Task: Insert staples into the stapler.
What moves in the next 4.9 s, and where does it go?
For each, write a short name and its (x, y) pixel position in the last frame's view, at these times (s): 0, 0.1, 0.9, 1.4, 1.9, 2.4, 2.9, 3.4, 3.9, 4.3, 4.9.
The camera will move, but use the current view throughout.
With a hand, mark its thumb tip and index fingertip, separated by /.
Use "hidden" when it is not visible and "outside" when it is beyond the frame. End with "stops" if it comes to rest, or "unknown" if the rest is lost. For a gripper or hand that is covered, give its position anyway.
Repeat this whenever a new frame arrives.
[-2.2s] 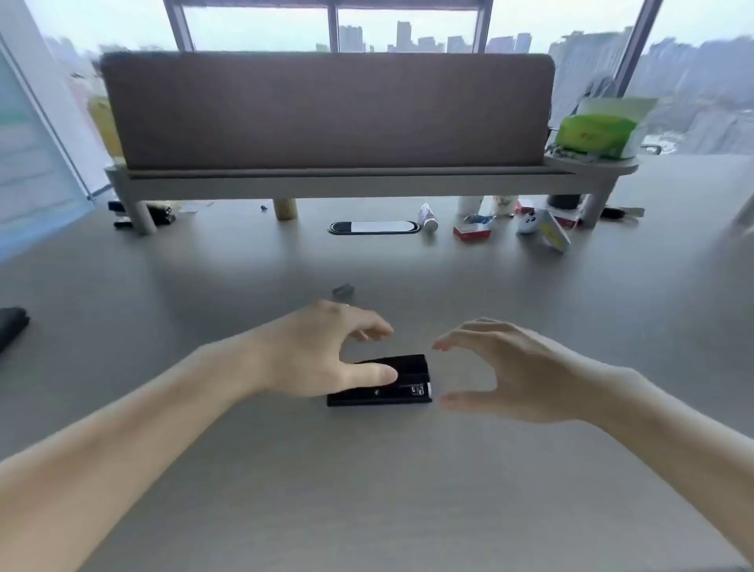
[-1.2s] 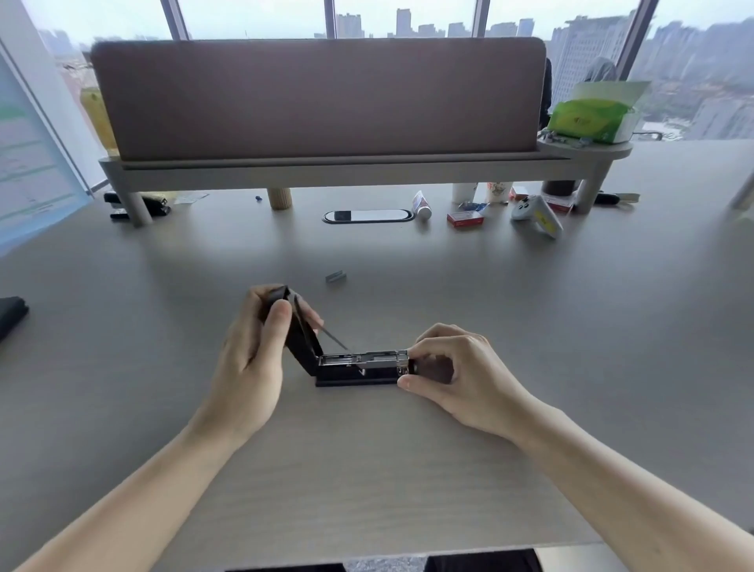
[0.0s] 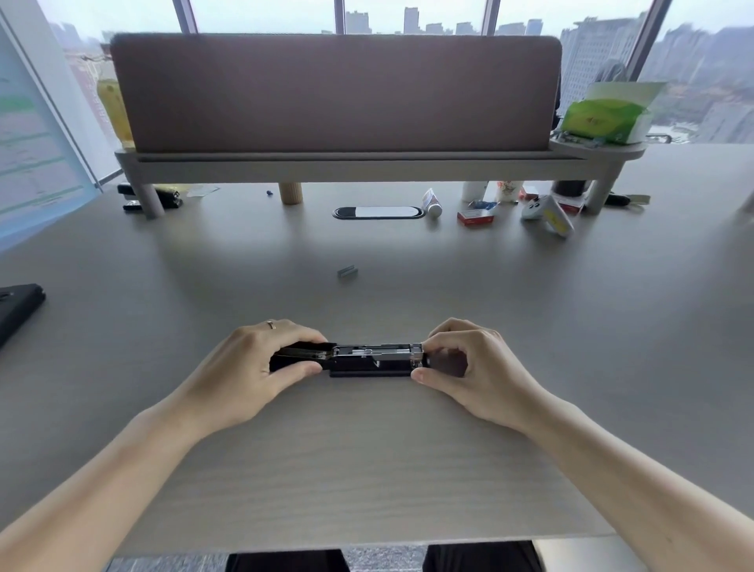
black stapler: (357, 360) (356, 361) (357, 361) (357, 361) (357, 361) (357, 361) (357, 361) (357, 361) (357, 361) (368, 369) (372, 372)
strip of staples: (346, 271) (346, 271) (346, 271) (349, 269) (383, 288) (383, 306) (387, 297) (387, 295) (395, 309) (391, 341) (396, 345)
left hand: (315, 366)/(327, 346) (315, 367)/(327, 346) (336, 287)/(329, 274) (352, 271)/(345, 258) (379, 292)/(383, 280) (385, 314)/(390, 301) (377, 281)/(374, 287) (377, 292)/(381, 297) (387, 316)/(383, 309) (387, 347)/(385, 339) (388, 349)/(390, 344)
right hand: (414, 375)/(419, 364) (414, 375)/(419, 364) (425, 310)/(419, 304) (406, 312)/(408, 288) (408, 298)/(402, 282) (394, 310)/(393, 297) (398, 303)/(398, 297) (396, 301)/(397, 290) (397, 313)/(409, 306) (407, 363)/(418, 347) (410, 355)/(418, 349)

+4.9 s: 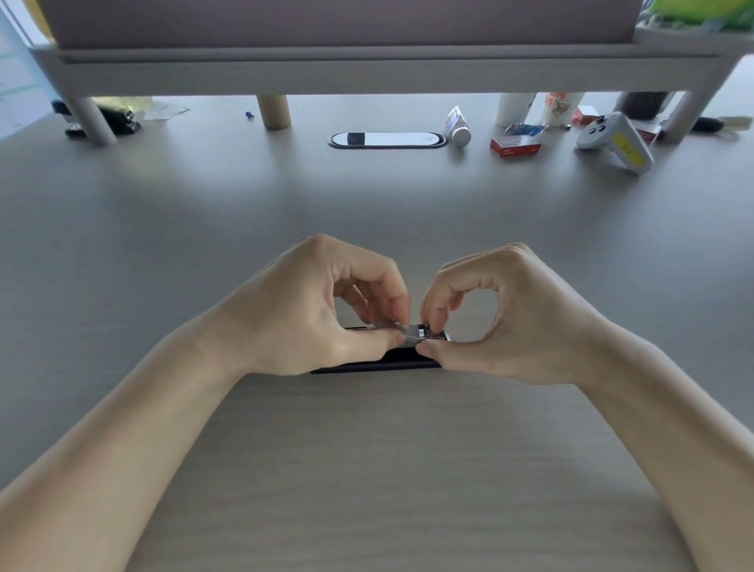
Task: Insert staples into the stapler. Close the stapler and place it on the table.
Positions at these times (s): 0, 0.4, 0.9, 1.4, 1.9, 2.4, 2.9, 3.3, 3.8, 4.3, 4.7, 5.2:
black stapler: (371, 363) (373, 362) (373, 363) (368, 355) (364, 355) (350, 348) (349, 339) (348, 332) (385, 325) (411, 330) (424, 330) (419, 330)
left hand: (395, 335)/(398, 330) (394, 332)/(399, 321) (394, 333)/(398, 324) (399, 320)/(397, 320) (403, 335)/(394, 322) (329, 399)/(342, 332) (259, 377)/(261, 351) (255, 337)/(256, 310) (405, 325)/(409, 295) (450, 270)/(388, 325) (455, 269)/(378, 328) (449, 276)/(403, 301)
right hand: (427, 344)/(439, 337) (424, 345)/(439, 337) (424, 345)/(438, 337) (425, 345)/(438, 337) (423, 345)/(439, 336) (426, 343)/(446, 310) (436, 343)/(433, 314) (434, 340)/(425, 322) (429, 346)/(449, 278) (429, 351)/(440, 279) (428, 360)/(440, 294) (423, 366)/(437, 289)

